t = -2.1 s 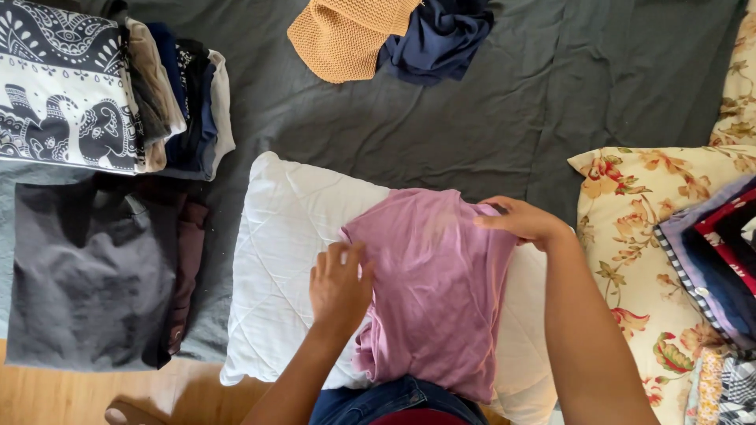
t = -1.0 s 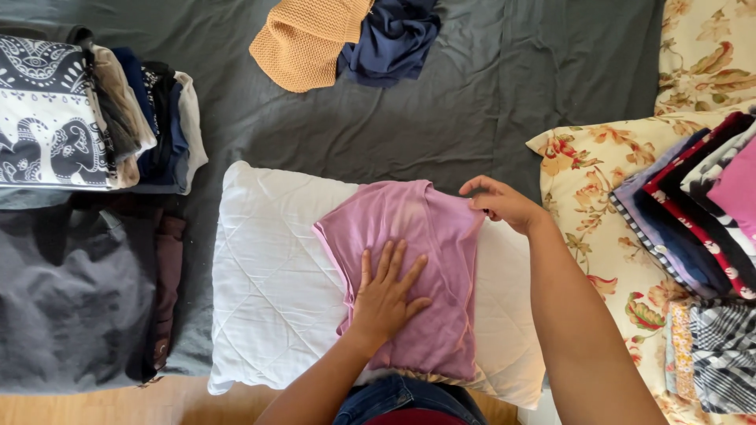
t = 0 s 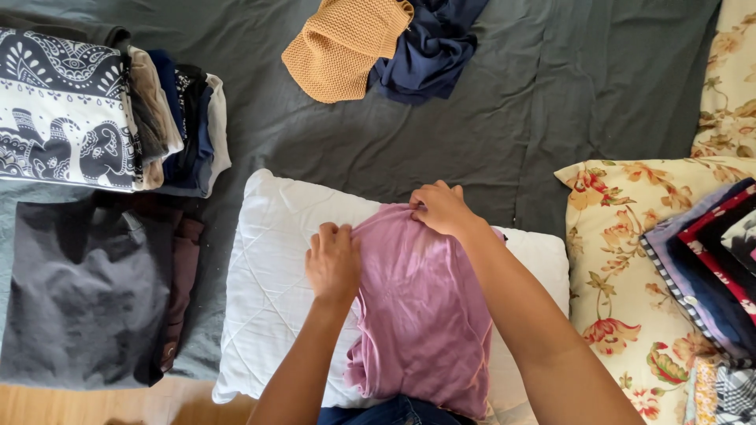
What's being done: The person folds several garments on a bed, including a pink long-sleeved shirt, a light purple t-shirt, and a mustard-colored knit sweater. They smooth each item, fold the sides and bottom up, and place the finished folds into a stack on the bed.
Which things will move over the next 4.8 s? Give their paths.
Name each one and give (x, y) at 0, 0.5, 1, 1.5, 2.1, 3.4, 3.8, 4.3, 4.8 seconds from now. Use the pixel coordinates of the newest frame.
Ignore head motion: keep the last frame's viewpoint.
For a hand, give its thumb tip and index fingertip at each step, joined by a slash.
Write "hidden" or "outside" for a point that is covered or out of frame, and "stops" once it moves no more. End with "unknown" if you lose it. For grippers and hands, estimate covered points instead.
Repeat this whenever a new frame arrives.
light purple t-shirt: (422, 311) (420, 305) (418, 305) (431, 308) (424, 316) (409, 315) (396, 383) (395, 324) (399, 331)
left hand: (358, 241)/(348, 224) (352, 235)/(350, 235) (344, 232)/(344, 237) (418, 267)/(394, 242) (406, 311)/(411, 302) (342, 382)/(375, 353) outside (359, 315)/(352, 309) (352, 327)/(344, 301)
right hand: (414, 217)/(414, 212) (402, 211)/(399, 202) (405, 209)/(406, 201) (453, 230)/(456, 216) (447, 222)/(461, 216) (451, 389)/(432, 362) outside (444, 338)/(445, 321) (456, 343)/(461, 330)

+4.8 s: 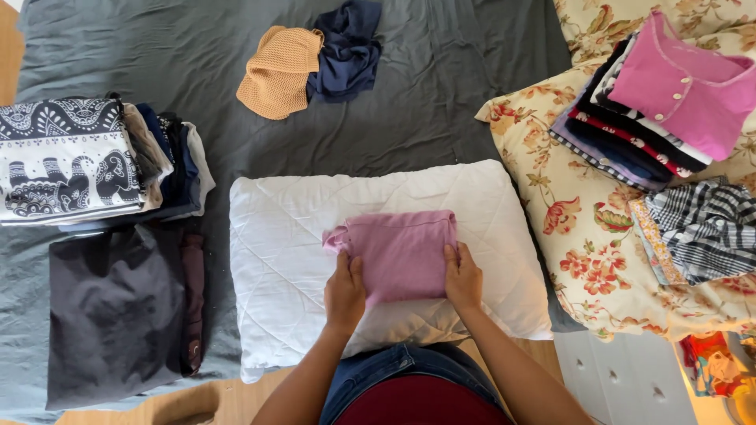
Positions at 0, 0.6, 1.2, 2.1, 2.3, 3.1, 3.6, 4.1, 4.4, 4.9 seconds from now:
left hand: (359, 260)/(348, 250) (333, 295)/(337, 292) (347, 297)/(347, 294) (355, 300)/(350, 300) (357, 298)/(352, 302) (341, 301)/(336, 299) (360, 241)/(321, 219) (373, 259)/(372, 248) (375, 260)/(353, 236) (346, 259)/(344, 250)
right hand: (446, 246)/(449, 242) (464, 265)/(458, 276) (470, 275)/(467, 292) (461, 280)/(462, 282) (465, 278)/(466, 281) (464, 278)/(468, 281) (432, 239)/(462, 237) (434, 243)/(457, 237) (434, 246)/(455, 240) (347, 245)/(368, 222)

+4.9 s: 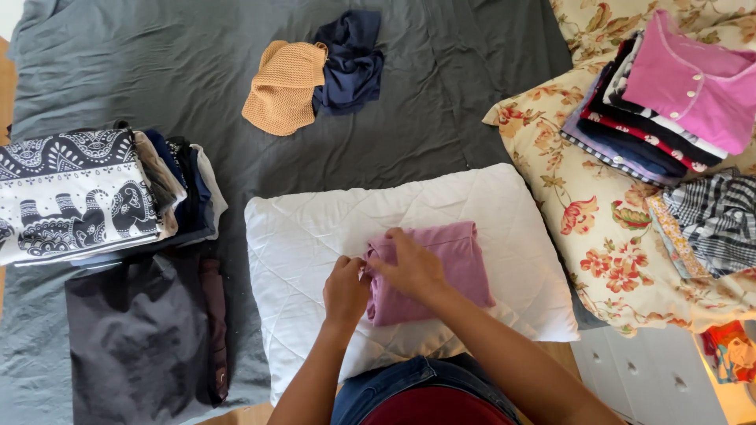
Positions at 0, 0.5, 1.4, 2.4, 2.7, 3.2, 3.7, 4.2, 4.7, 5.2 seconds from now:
light purple t-shirt: (431, 272) (429, 270) (422, 273) (516, 230) (664, 121) (684, 71) (698, 63) (686, 72) stops
left hand: (368, 274)/(365, 265) (391, 282)/(390, 289) (374, 255)/(376, 265) (490, 208)/(472, 182) (651, 109)/(663, 79) (662, 55)/(653, 30) (707, 43)/(711, 14) (698, 75)/(692, 48) (566, 105)/(555, 82) (380, 148)/(363, 126)
right hand: (371, 260)/(389, 234) (384, 260)/(390, 244) (454, 272)/(456, 248) (571, 223)/(580, 216) (715, 155)/(734, 115) (743, 95)/outside (728, 79)/outside (689, 90)/(705, 74) (596, 114)/(612, 84) (435, 156)/(436, 131)

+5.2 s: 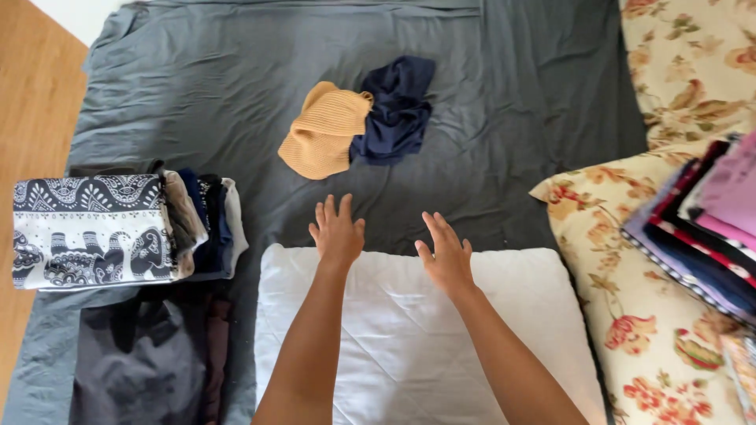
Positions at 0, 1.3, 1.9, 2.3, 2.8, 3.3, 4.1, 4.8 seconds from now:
mustard knit sweater: (323, 131) (458, 310) (393, 353) (400, 358) (413, 340) (417, 340) (413, 361) (414, 346)
left hand: (362, 223)/(348, 196) (401, 381)/(422, 379) (291, 325)/(296, 316) (376, 367)/(391, 330) (299, 259)/(287, 238) (331, 321)/(338, 301) outside/(272, 403) (281, 357)/(287, 347)
right hand: (419, 245)/(426, 216) (523, 303)/(521, 290) (498, 400)/(522, 356) (464, 382)/(462, 354) (548, 321)/(573, 305) outside/(525, 415) outside outside

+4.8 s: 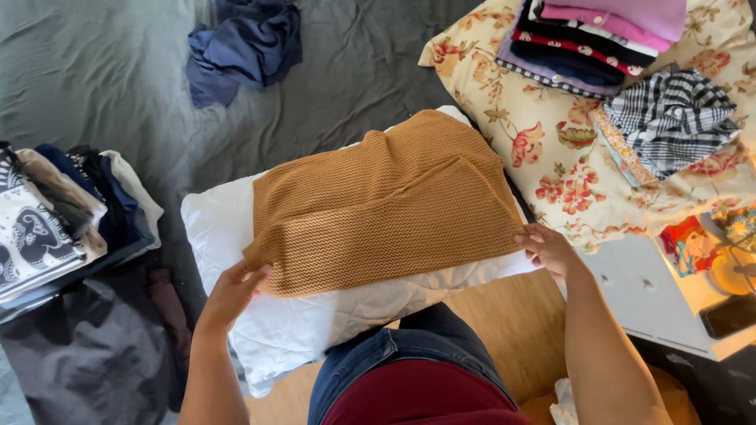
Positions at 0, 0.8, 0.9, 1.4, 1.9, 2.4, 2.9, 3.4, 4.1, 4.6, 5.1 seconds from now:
mustard knit sweater: (384, 210) (378, 222) (377, 220) (377, 220) (380, 210) (375, 190) (390, 196) (392, 228) (382, 245) (380, 239) (378, 236)
left hand: (268, 267)/(271, 262) (264, 268)/(230, 248) (305, 267)/(286, 241) (318, 271)/(300, 244) (331, 204)/(310, 187) (292, 176)/(279, 164) (258, 180)/(259, 172) (266, 239)/(258, 233) (245, 286)/(251, 259) (310, 258)/(293, 233) (317, 279)/(303, 256)
right hand: (516, 240)/(516, 234) (515, 235)/(521, 209) (462, 233)/(469, 210) (441, 222)/(448, 193) (487, 156)/(498, 155) (475, 124)/(473, 111) (465, 100)/(468, 91) (516, 191)/(509, 182) (514, 230)/(498, 215) (501, 214)/(507, 220) (502, 204)/(496, 211)

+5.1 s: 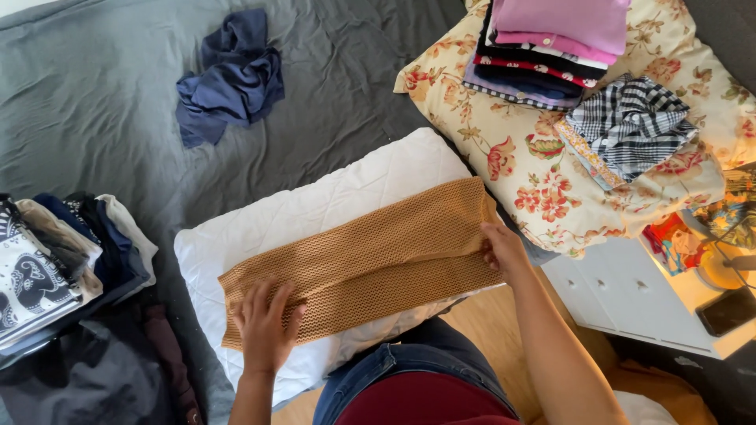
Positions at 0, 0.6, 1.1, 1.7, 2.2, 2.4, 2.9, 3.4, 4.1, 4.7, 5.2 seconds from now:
mustard knit sweater: (366, 262) (369, 262) (374, 266) (383, 291) (374, 295) (378, 294) (374, 287) (380, 278) (364, 261) (360, 263) (372, 258)
left hand: (304, 307)/(290, 285) (358, 299)/(352, 279) (312, 303)/(293, 292) (301, 392)/(309, 375) (276, 303)/(274, 272) (263, 297)/(267, 265) (253, 335)/(258, 324) (256, 263)/(246, 246) (218, 254)/(204, 253) (335, 364)/(336, 329) (309, 371)/(323, 349)
right hand: (484, 225)/(480, 232) (484, 239)/(483, 222) (481, 247)/(483, 244) (533, 344)/(535, 333) (506, 283)/(501, 280) (481, 256)/(486, 271) (492, 211)/(487, 222) (486, 189)/(487, 192) (470, 153)/(475, 151) (468, 316)/(462, 301) (441, 319)/(433, 302)

